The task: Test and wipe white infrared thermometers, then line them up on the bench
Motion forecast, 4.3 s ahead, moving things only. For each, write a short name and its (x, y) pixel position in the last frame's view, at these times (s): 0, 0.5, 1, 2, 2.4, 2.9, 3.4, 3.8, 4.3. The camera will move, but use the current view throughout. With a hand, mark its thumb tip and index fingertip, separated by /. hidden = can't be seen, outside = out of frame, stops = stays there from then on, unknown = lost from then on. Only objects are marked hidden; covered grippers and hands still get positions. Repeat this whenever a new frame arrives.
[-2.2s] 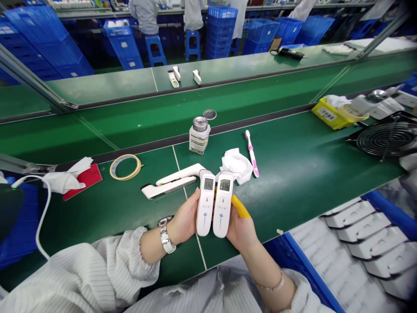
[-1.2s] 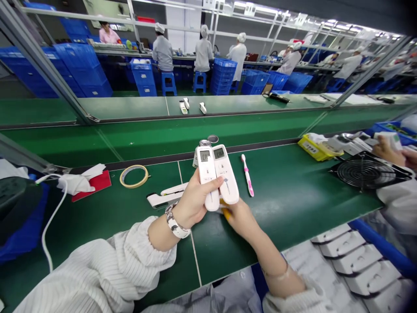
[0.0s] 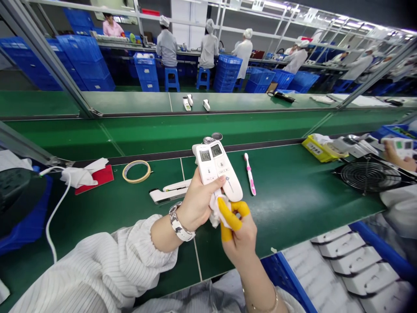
pair of white infrared thermometers: (217, 171) (220, 175) (223, 175) (221, 176) (221, 176) (216, 176) (222, 178) (224, 182) (227, 185)
white wiping cloth: (218, 210) (219, 221) (219, 233) (223, 221) (223, 220) (223, 223) (222, 228) (224, 232) (228, 237)
left hand: (229, 177)/(217, 164) (233, 181)/(222, 168) (233, 184)/(221, 170) (233, 184)/(222, 170) (233, 184)/(222, 170) (227, 179)/(216, 165) (232, 186)/(221, 170) (234, 189)/(222, 174) (238, 192)/(225, 176)
right hand: (225, 220)/(217, 202) (228, 224)/(221, 209) (217, 220)/(217, 221) (221, 225)/(224, 217) (218, 212)/(224, 198) (228, 210)/(227, 199) (218, 218)/(232, 193) (223, 222)/(233, 194) (225, 224)/(233, 201)

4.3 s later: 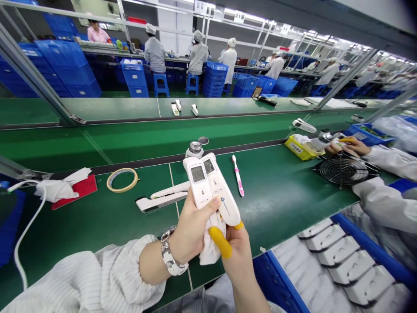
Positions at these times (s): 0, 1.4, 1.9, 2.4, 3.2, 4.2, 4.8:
pair of white infrared thermometers: (211, 190) (223, 195) (228, 206) (238, 200) (232, 206) (199, 210) (199, 211)
white wiping cloth: (212, 242) (228, 235) hidden hidden (249, 205) (209, 139) (190, 146)
left hand: (221, 196)/(209, 180) (231, 213)/(221, 190) (236, 221)/(228, 196) (233, 218)/(223, 185) (235, 223)/(222, 188) (201, 232)/(203, 210) (202, 232)/(204, 215)
right hand: (211, 228)/(218, 205) (236, 229)/(237, 219) (255, 225)/(252, 206) (232, 224)/(238, 203) (235, 221)/(234, 203) (216, 138)/(213, 133) (201, 148)/(195, 147)

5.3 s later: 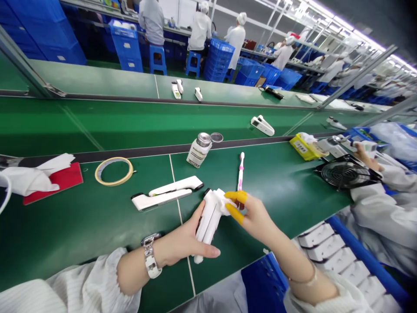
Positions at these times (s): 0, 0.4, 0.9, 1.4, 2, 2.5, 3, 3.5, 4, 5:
pair of white infrared thermometers: (208, 222) (204, 230) (203, 233) (205, 231) (210, 225) (207, 225) (209, 223) (206, 218) (209, 219) (212, 209)
white wiping cloth: (222, 202) (215, 212) (211, 217) (212, 209) (226, 205) (223, 212) (229, 204) (224, 208) (228, 240) hidden
left hand: (221, 255)/(204, 200) (211, 253)/(204, 204) (210, 254)/(209, 209) (211, 254)/(211, 210) (212, 256)/(206, 208) (210, 253)/(205, 207) (211, 251)/(206, 206) (211, 245)/(204, 203) (211, 246)/(205, 203) (215, 227)/(204, 197)
right hand: (229, 206)/(225, 200) (218, 221)/(209, 215) (216, 219)/(208, 216) (215, 218)/(211, 217) (222, 217)/(221, 222) (224, 220)/(224, 226) (227, 220)/(223, 224) (224, 222)/(218, 223) (231, 243)/(225, 240) unknown

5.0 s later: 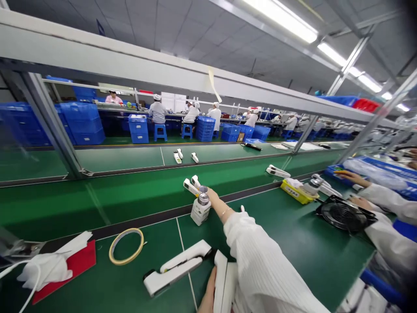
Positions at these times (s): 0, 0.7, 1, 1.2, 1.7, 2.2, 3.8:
pair of white infrared thermometers: (225, 283) (223, 288) (223, 290) (223, 292) (221, 289) (221, 291) (227, 283)
white wiping cloth: hidden (242, 309) (242, 301) (235, 265) (234, 273) (234, 273) (235, 230)
left hand: (232, 309)/(214, 266) outside/(213, 267) outside/(213, 270) outside/(212, 271) outside/(212, 269) outside/(212, 269) outside/(228, 295)

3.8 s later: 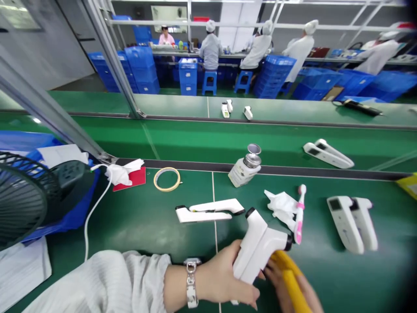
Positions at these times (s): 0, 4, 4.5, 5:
pair of white infrared thermometers: (256, 250) (254, 249) (254, 257) (260, 260)
left hand: (260, 305)/(254, 259) (267, 265)/(244, 231) (266, 274)/(255, 240) (266, 279)/(263, 251)
right hand: (284, 273)/(275, 257) (318, 255)/(312, 238) (322, 267)/(308, 245) (281, 254)/(272, 236)

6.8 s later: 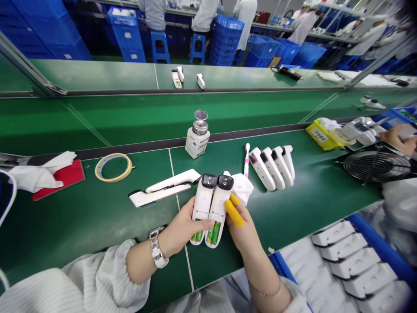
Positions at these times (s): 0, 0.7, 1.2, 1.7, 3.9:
pair of white infrared thermometers: (210, 209) (212, 209) (220, 206) (220, 210) hidden
white wiping cloth: (240, 187) (242, 191) (244, 190) (243, 191) (203, 133)
left hand: (216, 221)/(211, 199) (202, 199)/(212, 192) (217, 208)/(219, 198) (234, 241)/(218, 192) unknown
right hand: (228, 202)/(221, 190) (229, 196)/(219, 192) (235, 195)/(224, 194) (217, 206)/(211, 202) (203, 130)/(200, 126)

